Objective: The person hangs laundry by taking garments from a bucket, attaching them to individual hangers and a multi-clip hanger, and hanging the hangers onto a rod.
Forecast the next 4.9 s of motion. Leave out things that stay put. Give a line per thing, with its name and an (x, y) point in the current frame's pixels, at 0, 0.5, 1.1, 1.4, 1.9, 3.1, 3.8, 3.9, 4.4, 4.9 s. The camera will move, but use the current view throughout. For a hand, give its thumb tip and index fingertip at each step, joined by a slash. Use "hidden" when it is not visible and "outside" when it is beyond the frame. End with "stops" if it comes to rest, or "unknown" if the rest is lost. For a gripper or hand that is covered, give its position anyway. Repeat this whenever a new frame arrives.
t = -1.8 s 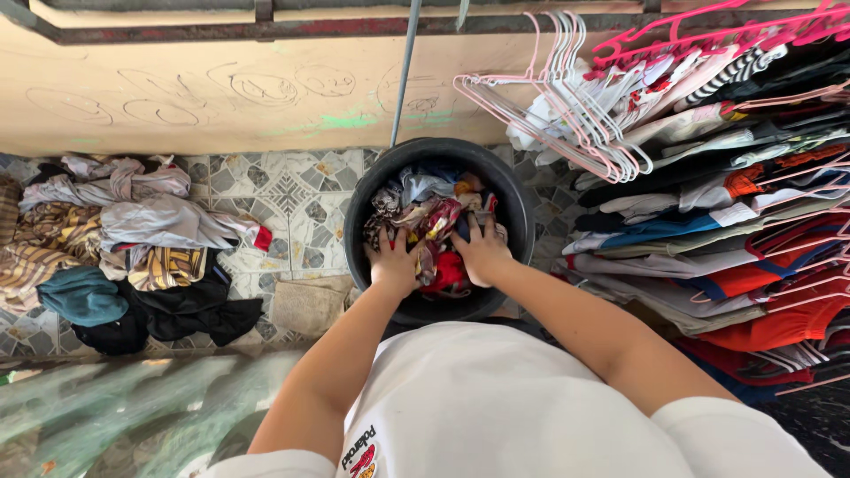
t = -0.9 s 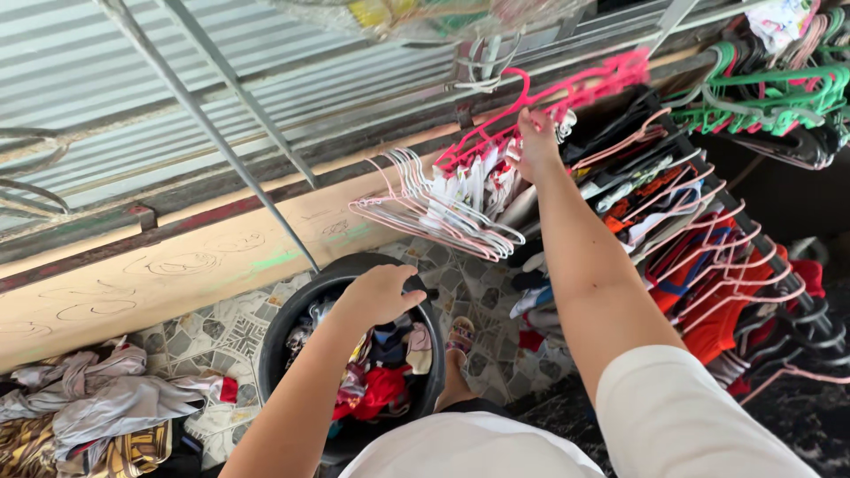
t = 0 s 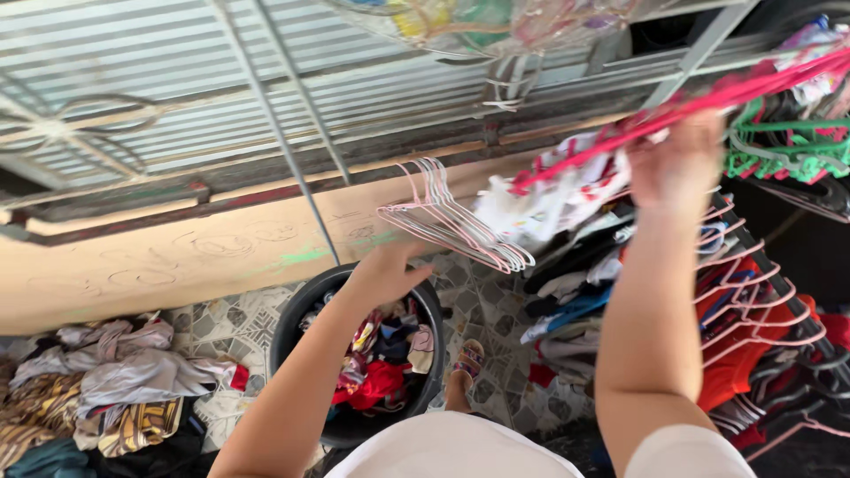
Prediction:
pink multi-clip hanger with small clothes: (684, 113) outside outside (83, 126) (268, 147) (405, 175) (346, 130) (320, 113) (120, 31) (115, 66)
long metal pole: (279, 133) (279, 133) (279, 133) (317, 145) (569, 149) (657, 176) (554, 149) (471, 240) stops
black and white striped sock: hidden (528, 46) (90, 121) (211, 197) (335, 214) (441, 231) (414, 197) (395, 173) (300, 146) (279, 160)
left hand: (432, 272)/(421, 251) (276, 66)/(252, 66) outside outside (153, 160)/(148, 161) (309, 167)/(301, 161) (270, 139)/(264, 144) (245, 121)/(244, 130) (150, 44)/(162, 79) (150, 72)/(126, 97)
right hand: (709, 105)/(695, 104) outside (309, 123)/(317, 120) (315, 133)/(327, 133) (573, 147)/(570, 147) (656, 146)/(666, 149) (560, 137)/(575, 126) (561, 120)/(579, 109) (414, 30)/(371, 26) (412, 97)/(392, 96)

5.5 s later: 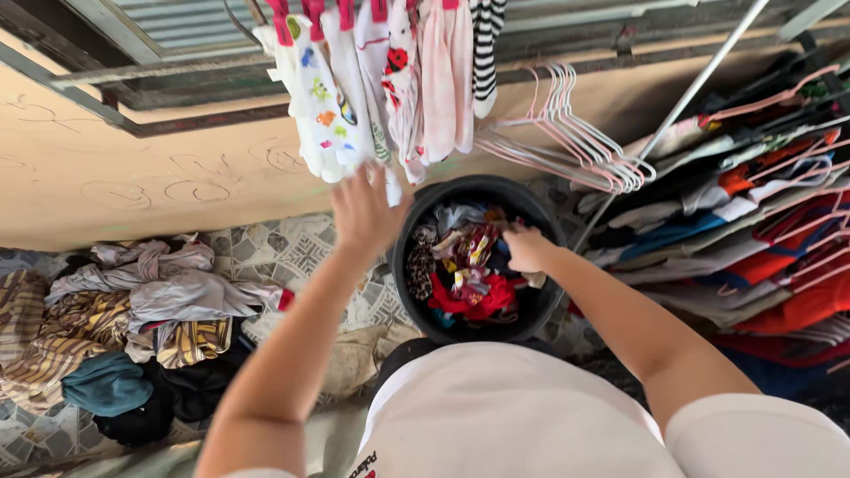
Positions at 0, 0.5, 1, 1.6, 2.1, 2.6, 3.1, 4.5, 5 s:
cream baby garment: (531, 276) (531, 276) (490, 244) (494, 221) (467, 228) (498, 246) (485, 247) (536, 197) (560, 193)
left hand: (408, 198)/(376, 162) (436, 270)/(438, 251) (463, 259)/(466, 249) (495, 246)/(475, 208) (456, 175)/(470, 181) (451, 181)/(460, 186) (469, 193)/(470, 200) (494, 220)/(510, 231) (471, 212)/(497, 218)
right hand: (511, 259)/(506, 236) (492, 235)/(490, 218) (518, 244)/(506, 226) (518, 251)/(516, 230) (518, 238)/(522, 193) (539, 156)/(526, 164) (531, 194)/(522, 185) (526, 196)/(529, 180) (601, 222)/(674, 177)

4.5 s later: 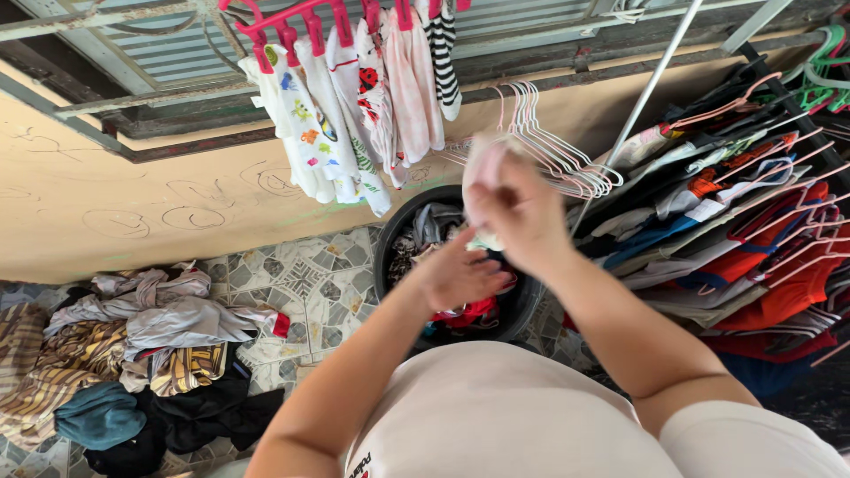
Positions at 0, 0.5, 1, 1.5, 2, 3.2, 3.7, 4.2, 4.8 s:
cream baby garment: (485, 186) (514, 186) (478, 201) (471, 177) (484, 182) (371, 85) (316, 138) (433, 144) (466, 102)
left hand: (463, 219)/(480, 229) (446, 217)/(471, 221) (415, 214)/(419, 159) (441, 200)/(450, 150) (469, 215)/(458, 185) (155, 49)/outside (326, 72)/(314, 67) (441, 104)/(433, 100) (444, 29)/(431, 11)
right hand: (478, 187)/(481, 173) (536, 200)/(582, 150) (598, 159)/(605, 140) (449, 180)/(447, 165) (470, 164)/(469, 149) (653, 93)/(654, 75) (462, 140)/(460, 132) (448, 106)/(448, 109) (456, 12)/(459, 2)

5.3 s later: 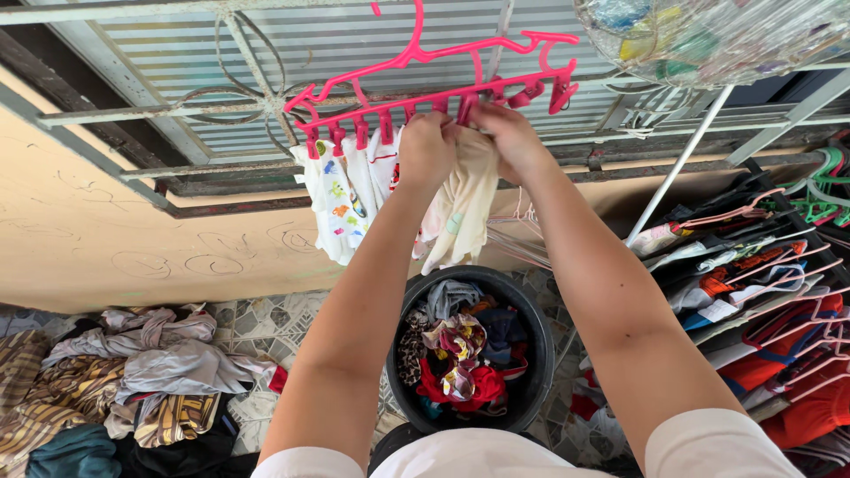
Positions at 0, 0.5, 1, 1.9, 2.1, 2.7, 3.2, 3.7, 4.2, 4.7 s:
cream baby garment: (465, 197) (457, 197) (448, 200) (465, 202) (467, 188) (458, 234) stops
black and white striped sock: hidden hidden hidden (534, 157) (506, 176) hidden hidden hidden hidden hidden
maroon and yellow patterned garment: (457, 352) (457, 352) (457, 352) (457, 352) (457, 352) (459, 338) (434, 314) (419, 383) stops
red garment: (475, 388) (475, 388) (475, 388) (475, 388) (475, 388) (475, 388) (444, 331) (425, 412) stops
left hand: (453, 126)/(449, 119) (454, 138)/(451, 135) (449, 117)/(445, 119) (448, 181)/(440, 187) (466, 229)/(451, 211) (432, 355)/(430, 325) (426, 351)/(431, 303) (400, 360)/(399, 309) (428, 356)/(396, 314) (410, 345)/(403, 311)
right hand: (476, 111)/(463, 107) (481, 92)/(472, 103) (474, 90)/(471, 94) (546, 172)/(564, 170) (510, 216)/(521, 209) (483, 338)/(471, 317) (469, 308)/(468, 305) (468, 324)/(466, 328) (424, 397)/(428, 359) (483, 359)/(478, 360)

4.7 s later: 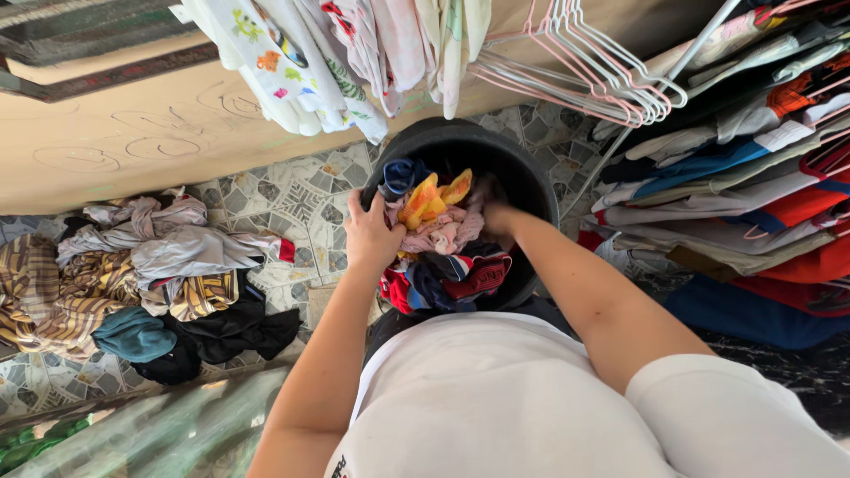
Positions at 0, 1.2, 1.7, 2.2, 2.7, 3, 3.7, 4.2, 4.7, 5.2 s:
pink and white checkered garment: (445, 232) (489, 216) (439, 187) (432, 179) (487, 170) (459, 180) (465, 163) (490, 190) (489, 174) (473, 180)
left hand: (399, 230)/(385, 191) (447, 191)/(445, 167) (422, 116)/(427, 108) (366, 115)/(352, 103) (490, 173)/(481, 148) (448, 116)/(452, 121) (387, 112)/(405, 113) (564, 273)/(590, 264) (470, 200)/(473, 175) (388, 124)/(383, 102)
right hand: (486, 229)/(480, 230) (496, 181)/(484, 188) (502, 163)/(490, 172) (503, 140)/(493, 140) (507, 91)/(481, 87) (467, 160)/(469, 130) (544, 87)/(510, 93) (451, 141)/(434, 120) (461, 107)/(443, 67) (457, 152)/(436, 110)

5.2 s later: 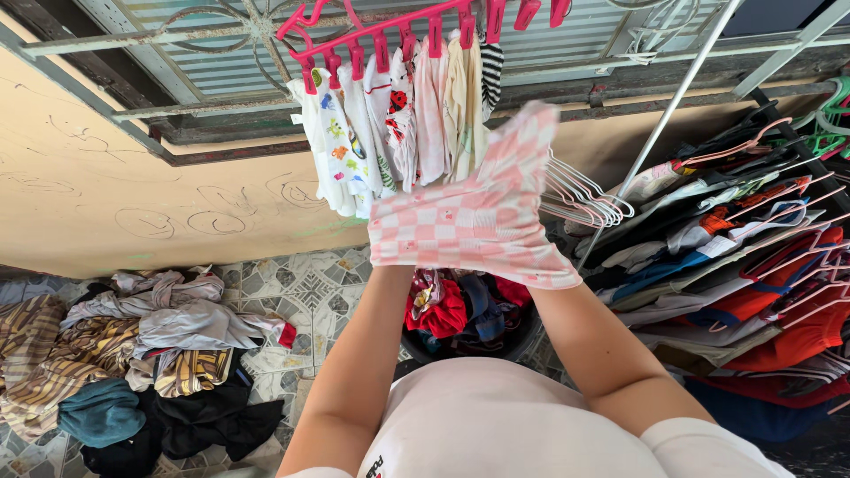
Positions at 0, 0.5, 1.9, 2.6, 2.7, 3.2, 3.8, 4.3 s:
pink and white checkered garment: (478, 219) (406, 244) (503, 193) (534, 141) (528, 143) (494, 127) (483, 111) (461, 112)
left hand: (418, 188)/(415, 175) (378, 246)/(382, 226) (475, 167)/(479, 168) (573, 76)/(595, 31) (557, 71)/(569, 37) (492, 80)/(481, 74) (481, 61)/(473, 56) (470, 40)/(460, 36)
right hand: (470, 193)/(459, 167) (526, 212)/(520, 217) (590, 139)/(613, 134) (590, 95)/(607, 69) (583, 85)/(587, 77) (516, 71)/(511, 56) outside/(482, 5) outside/(489, 2)

